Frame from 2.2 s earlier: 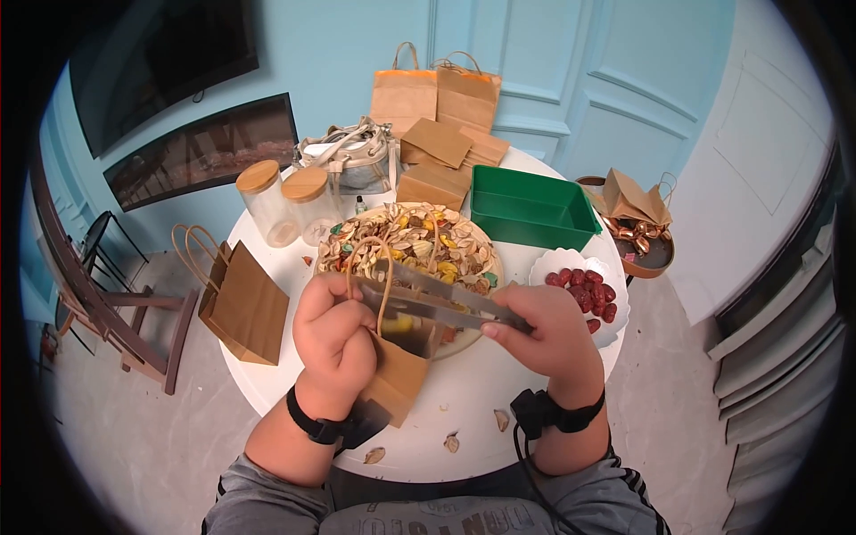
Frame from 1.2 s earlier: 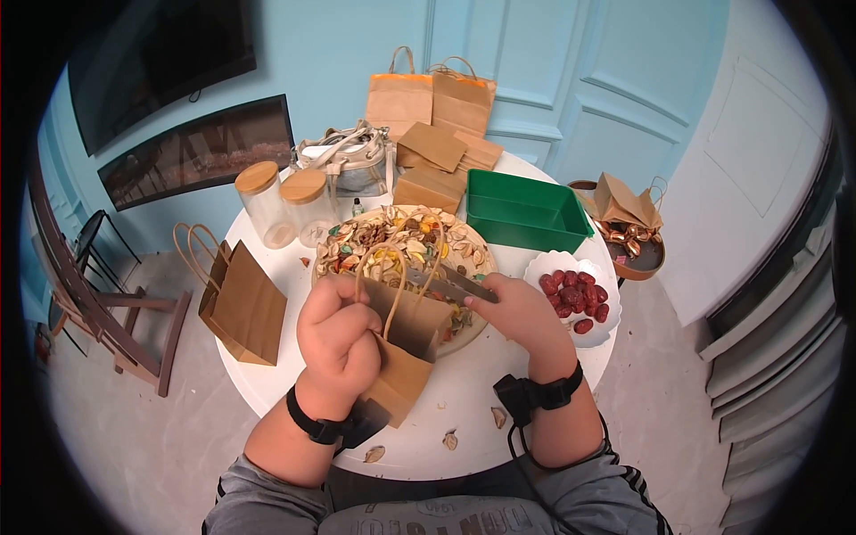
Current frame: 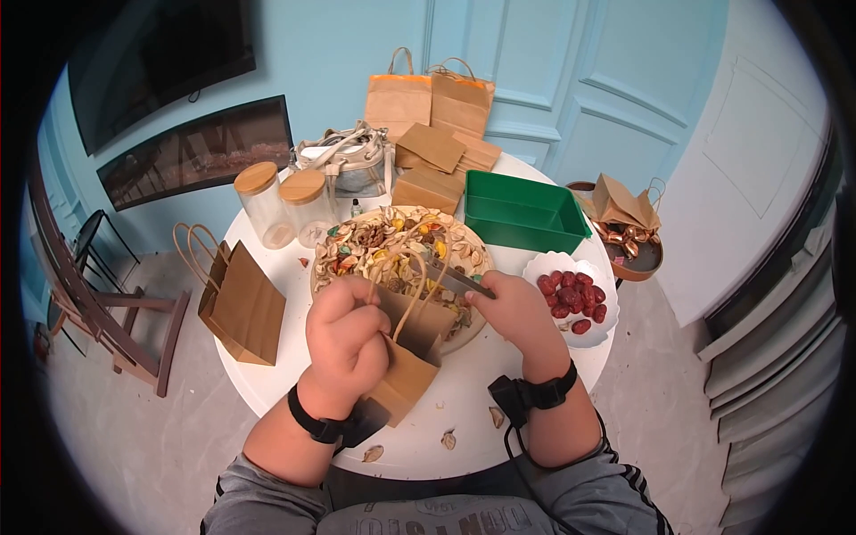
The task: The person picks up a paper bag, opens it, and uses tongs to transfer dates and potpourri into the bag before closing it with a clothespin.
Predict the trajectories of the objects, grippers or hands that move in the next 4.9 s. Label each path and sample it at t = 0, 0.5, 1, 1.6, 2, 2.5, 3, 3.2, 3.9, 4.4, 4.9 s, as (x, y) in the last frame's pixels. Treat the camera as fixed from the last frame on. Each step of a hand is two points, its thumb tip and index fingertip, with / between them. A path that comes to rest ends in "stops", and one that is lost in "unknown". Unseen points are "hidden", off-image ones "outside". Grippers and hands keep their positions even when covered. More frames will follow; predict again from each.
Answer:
metal tongs: (455, 278) (448, 281) (451, 268) (452, 262) (446, 266) (457, 280) (452, 284) (452, 284) (451, 286) (453, 283) (446, 296)
left hand: (370, 326)/(382, 328) (397, 346)/(405, 347) (384, 340)/(394, 344) (382, 333)/(392, 333) (381, 330)/(392, 330) (383, 331)/(391, 334) (379, 334)/(393, 336) (380, 333)/(394, 335) (386, 324)/(401, 325) (386, 324)/(403, 326) (392, 328)/(404, 328)
right hand: (470, 293)/(486, 296) (467, 297)/(482, 296) (475, 288)/(487, 291) (482, 292)/(489, 283) (470, 298)/(482, 287) (479, 292)/(496, 298) (467, 300)/(484, 303) (465, 302)/(483, 299) (464, 305)/(482, 299) (468, 298)/(483, 299) (457, 310)/(473, 302)

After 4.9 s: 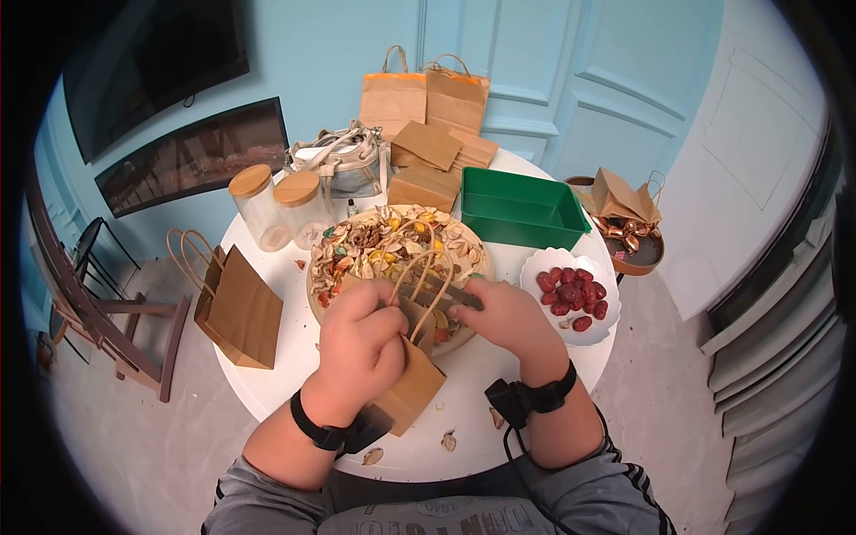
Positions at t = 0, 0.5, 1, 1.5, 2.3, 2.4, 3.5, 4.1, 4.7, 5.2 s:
right hand: (454, 310)/(471, 302) (463, 305)/(480, 300) (465, 304)/(480, 303) (458, 308)/(475, 298) (446, 321)/(452, 299) (446, 323)/(447, 301) (449, 315)/(463, 305) stops

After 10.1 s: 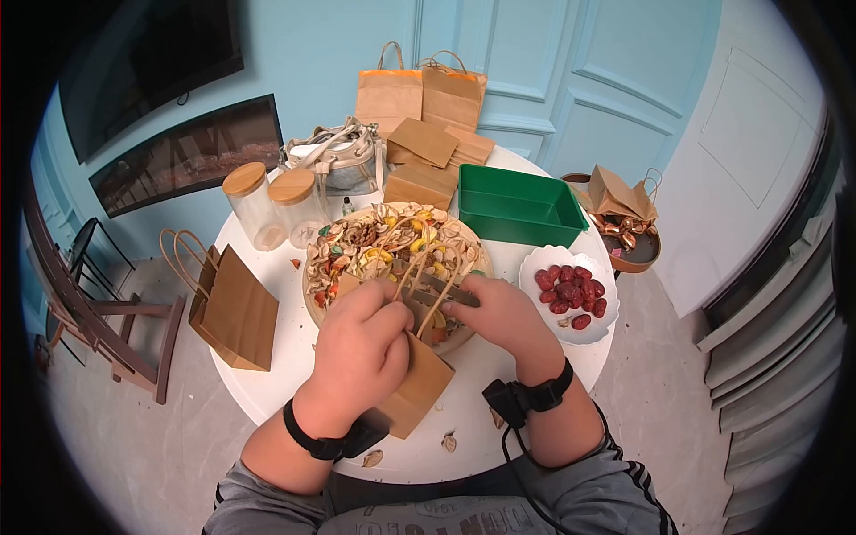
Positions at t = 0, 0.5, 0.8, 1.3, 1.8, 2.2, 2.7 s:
right hand: (447, 308)/(463, 296) (447, 305)/(462, 298) (448, 306)/(467, 301) (450, 306)/(467, 301) (438, 323)/(450, 305) (447, 303)/(463, 287) (443, 306)/(459, 292)

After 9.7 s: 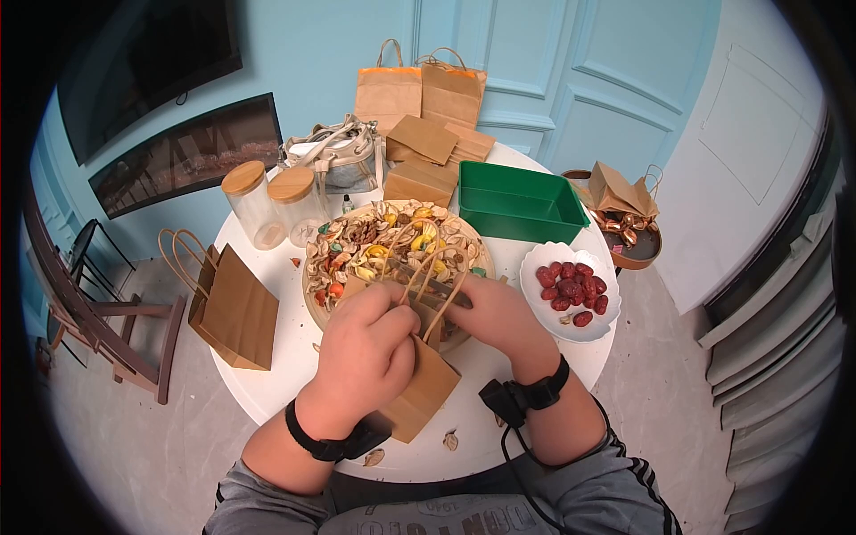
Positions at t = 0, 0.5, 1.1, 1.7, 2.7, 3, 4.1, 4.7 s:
metal tongs: (439, 293) (437, 288) (438, 293) (441, 284) (452, 275) (450, 278) (441, 287) (439, 289)
right hand: (443, 306)/(456, 295) (444, 299)/(460, 293) (446, 304)/(459, 298) (455, 297)/(470, 297) (458, 291)/(472, 285) (461, 292)/(477, 287) (455, 298)/(462, 286) (449, 300)/(464, 294)

